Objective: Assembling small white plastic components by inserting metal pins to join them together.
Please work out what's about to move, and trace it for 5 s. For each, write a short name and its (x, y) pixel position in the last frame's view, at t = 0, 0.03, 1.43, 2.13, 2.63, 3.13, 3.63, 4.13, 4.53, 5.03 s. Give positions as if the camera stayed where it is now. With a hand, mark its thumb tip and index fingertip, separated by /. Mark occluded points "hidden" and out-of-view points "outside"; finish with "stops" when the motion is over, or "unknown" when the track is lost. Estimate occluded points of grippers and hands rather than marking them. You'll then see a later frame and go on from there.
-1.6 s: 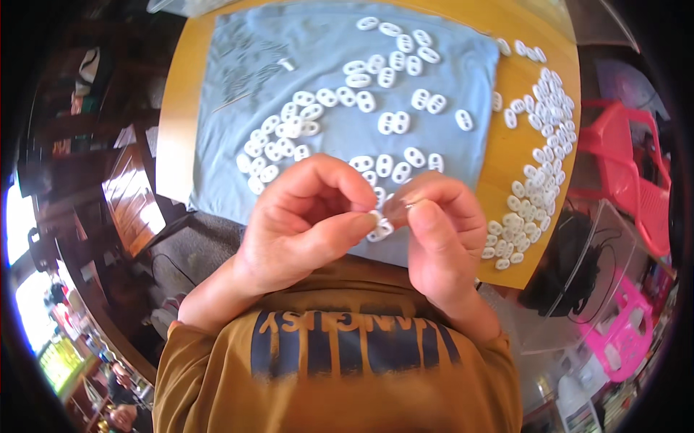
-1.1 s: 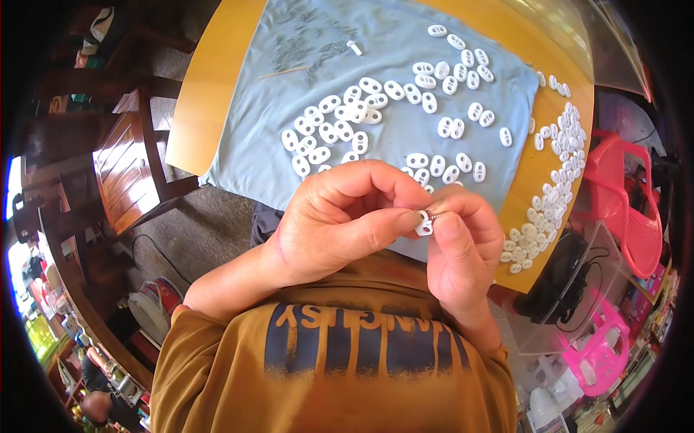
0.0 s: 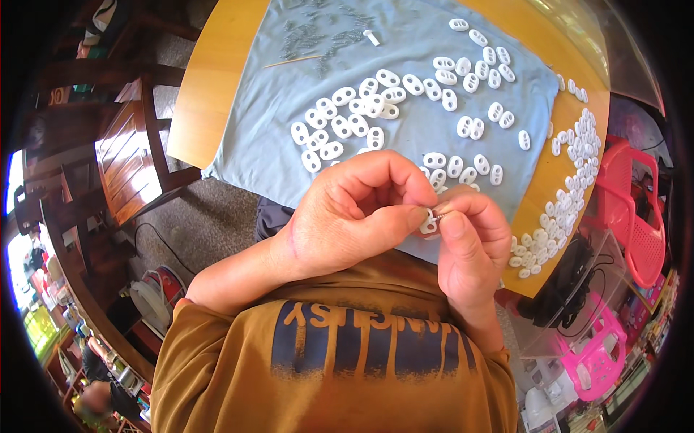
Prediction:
small white plastic insert: (429, 221) (429, 221) (442, 195) (438, 204) (436, 202) (431, 209) (430, 211) (424, 207) (405, 215) (375, 208)
small metal spring: (439, 215) (439, 216) hidden hidden hidden (447, 213) (437, 214) (427, 216) (419, 216) (390, 207)
left hand: (417, 218)/(425, 196) (416, 217)/(425, 196) (433, 206)/(440, 180) (427, 216)/(430, 195) (426, 208)/(432, 192) (422, 218)/(422, 193) (411, 215)/(417, 206) (412, 215)/(413, 196) (395, 223)/(396, 205) (365, 215)/(361, 198)
right hand: (450, 219)/(444, 214) (450, 219)/(443, 213) (459, 205)/(453, 196) (447, 218)/(442, 207) (453, 209)/(448, 199) (447, 220)/(444, 207) (436, 216)/(434, 214) (435, 213)/(436, 204) (422, 222)/(423, 213) (447, 172)/(449, 152)

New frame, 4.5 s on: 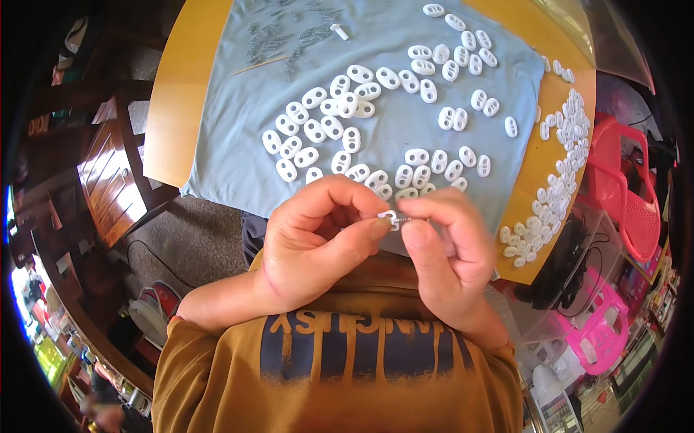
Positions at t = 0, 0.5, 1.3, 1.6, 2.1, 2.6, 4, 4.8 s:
white oval plastic housing: (416, 157) (415, 158) (419, 208) (426, 207) (414, 207) (412, 210) (410, 231) (417, 274)
small white plastic insert: (389, 220) (357, 215) (370, 209) (381, 215) (387, 213) (385, 211) (400, 237) (415, 281)
small metal spring: (404, 220) (373, 213) (387, 207) (397, 215) (401, 211) (400, 211) hidden hidden
left hand: (379, 229)/(378, 210) (346, 224)/(340, 206) (357, 213)/(354, 194) (366, 221)/(367, 200) (375, 217)/(375, 199) (371, 215)/(369, 199) (382, 248)/(410, 197) (397, 288)/(413, 248)
right hand: (408, 225)/(408, 216) (431, 167)/(432, 147) (439, 216)/(419, 188) (446, 202)/(414, 185) (429, 208)/(408, 173) (425, 209)/(405, 178) (398, 249)/(413, 207) (419, 301)/(415, 248)

